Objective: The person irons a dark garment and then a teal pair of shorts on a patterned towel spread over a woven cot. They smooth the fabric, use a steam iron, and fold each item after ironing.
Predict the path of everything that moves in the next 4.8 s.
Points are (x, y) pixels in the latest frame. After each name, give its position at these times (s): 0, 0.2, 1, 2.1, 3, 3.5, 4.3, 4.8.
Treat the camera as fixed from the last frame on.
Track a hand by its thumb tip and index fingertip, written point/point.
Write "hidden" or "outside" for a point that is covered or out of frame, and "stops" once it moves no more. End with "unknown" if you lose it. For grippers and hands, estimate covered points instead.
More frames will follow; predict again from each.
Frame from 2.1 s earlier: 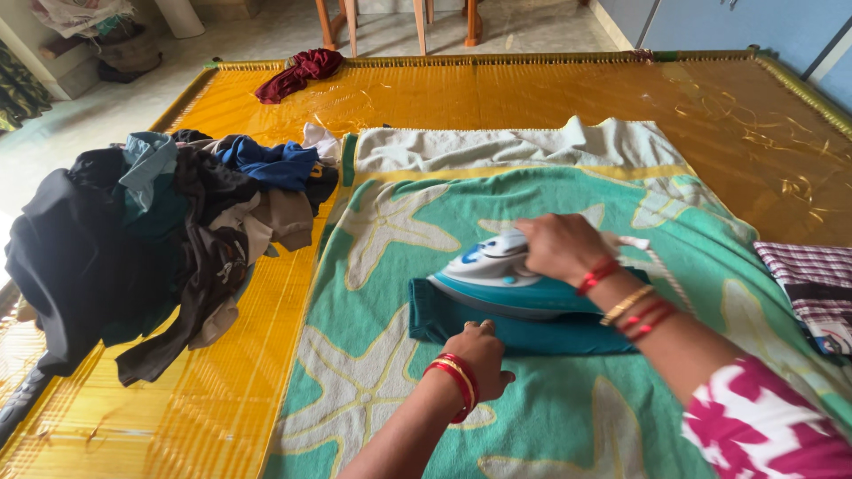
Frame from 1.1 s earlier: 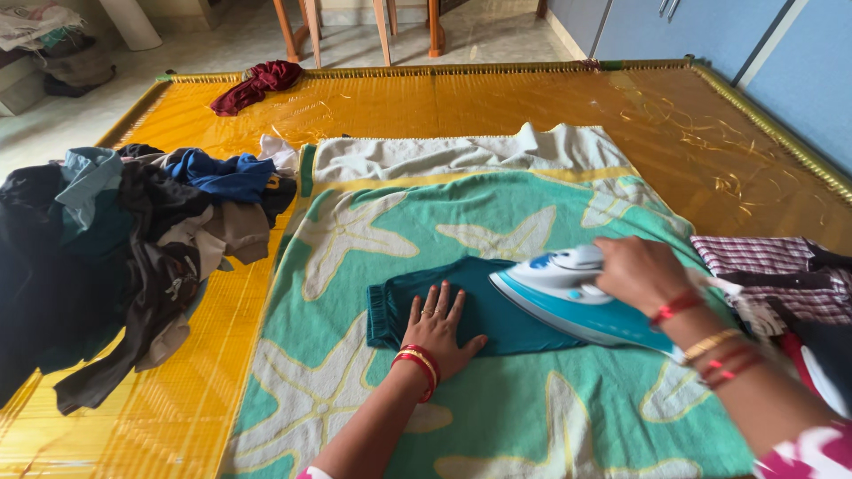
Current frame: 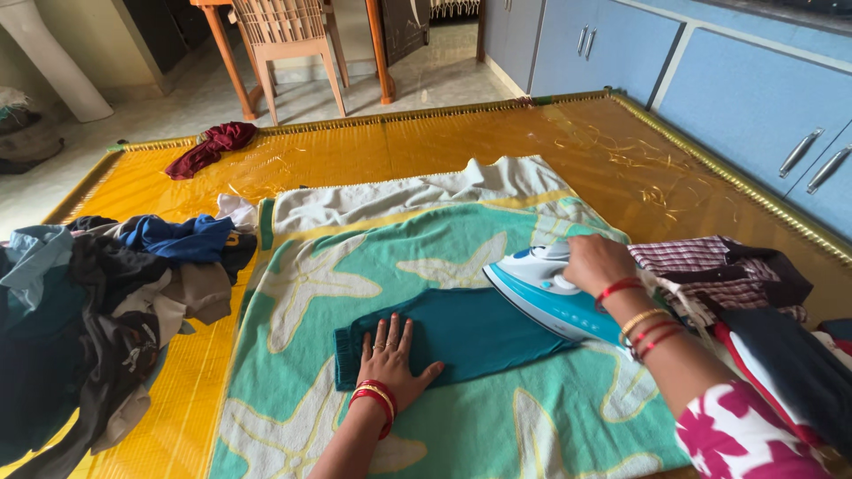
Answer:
teal and white steam iron: (559, 294) (565, 300) (580, 305) (473, 333) (537, 335) (568, 281) (560, 237) (560, 237)
right hand: (574, 261)/(571, 254) (577, 270)/(577, 260) (592, 279)/(595, 269) (473, 317)/(466, 299) (544, 304)/(538, 297) (580, 249)/(586, 244) (558, 262)/(566, 246) (544, 316)/(568, 313)

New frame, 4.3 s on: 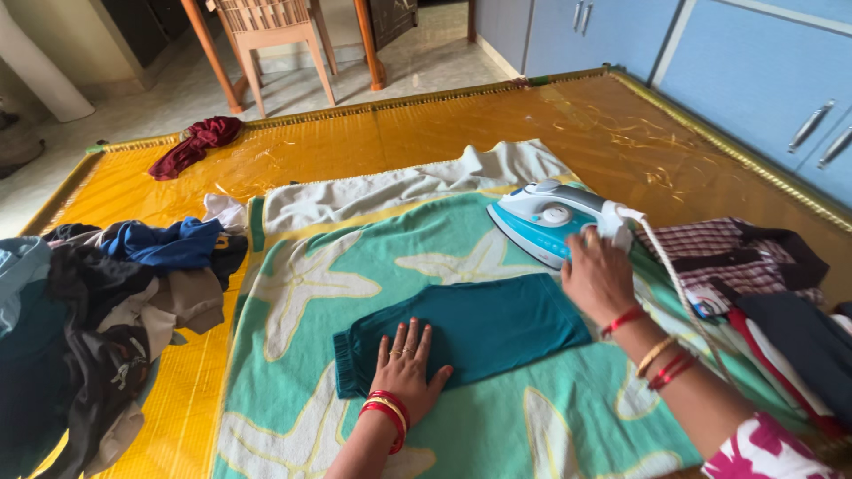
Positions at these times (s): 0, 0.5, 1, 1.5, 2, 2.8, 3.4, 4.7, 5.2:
teal shorts: (463, 331) (463, 331) (446, 340) (444, 337) (420, 344) (426, 345) (421, 345) stops
left hand: (447, 367)/(424, 324) (471, 368)/(447, 321) (566, 348)/(533, 299) (482, 306)/(487, 299) (461, 297)/(481, 303) (477, 333)/(471, 299) (464, 350)/(449, 301) (521, 334)/(495, 290) (538, 418)/(520, 360)
right hand: (564, 262)/(573, 244) (550, 318)/(575, 314) (547, 313)/(561, 306) (550, 307)/(551, 281) (478, 349)/(473, 308) (506, 324)/(495, 301) (479, 350)/(477, 306) (535, 340)/(533, 334) (539, 296)/(536, 289)

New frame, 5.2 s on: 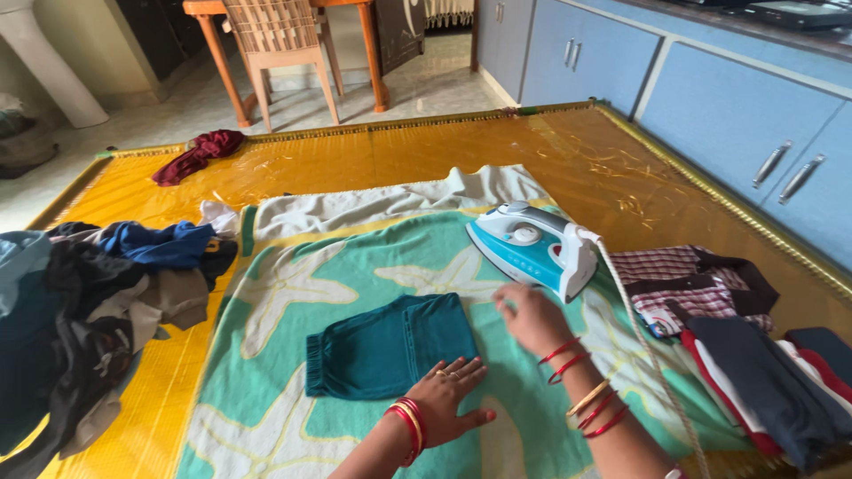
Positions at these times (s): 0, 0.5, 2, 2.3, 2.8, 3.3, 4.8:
teal and white steam iron: (531, 249) (521, 248) (475, 369) (505, 355) (439, 308) (526, 335) (549, 289)
left hand: (492, 418)/(482, 365) (454, 407)/(447, 362) (354, 333)/(350, 314) (378, 338)/(379, 329) (438, 380)/(428, 372) (437, 383)/(429, 376) (333, 357)/(297, 348)
right hand: (500, 305)/(499, 299) (529, 226)/(542, 210) (487, 344)/(480, 330) (518, 334)/(513, 310) (452, 281)/(453, 273) (535, 309)/(542, 299) (398, 361)/(417, 316)

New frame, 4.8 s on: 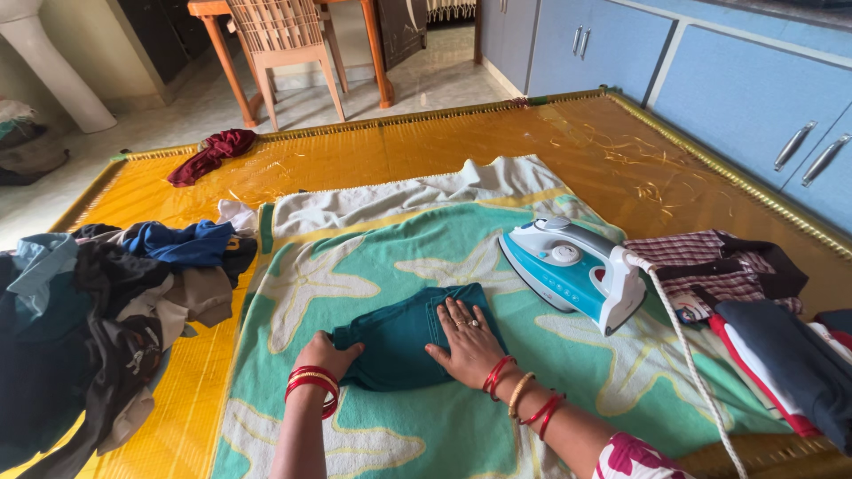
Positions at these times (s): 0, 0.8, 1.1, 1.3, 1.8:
teal shorts: (410, 339) (425, 336) (444, 334) (470, 347) (479, 333)
left hand: (361, 346)/(325, 339) (368, 322)/(369, 306) (404, 304)/(404, 285) (452, 299)/(440, 287) (463, 309)/(453, 291)
right hand: (427, 348)/(443, 304) (433, 354)/(428, 316) (435, 350)/(430, 317) (467, 295)/(453, 297) (473, 307)/(476, 308)

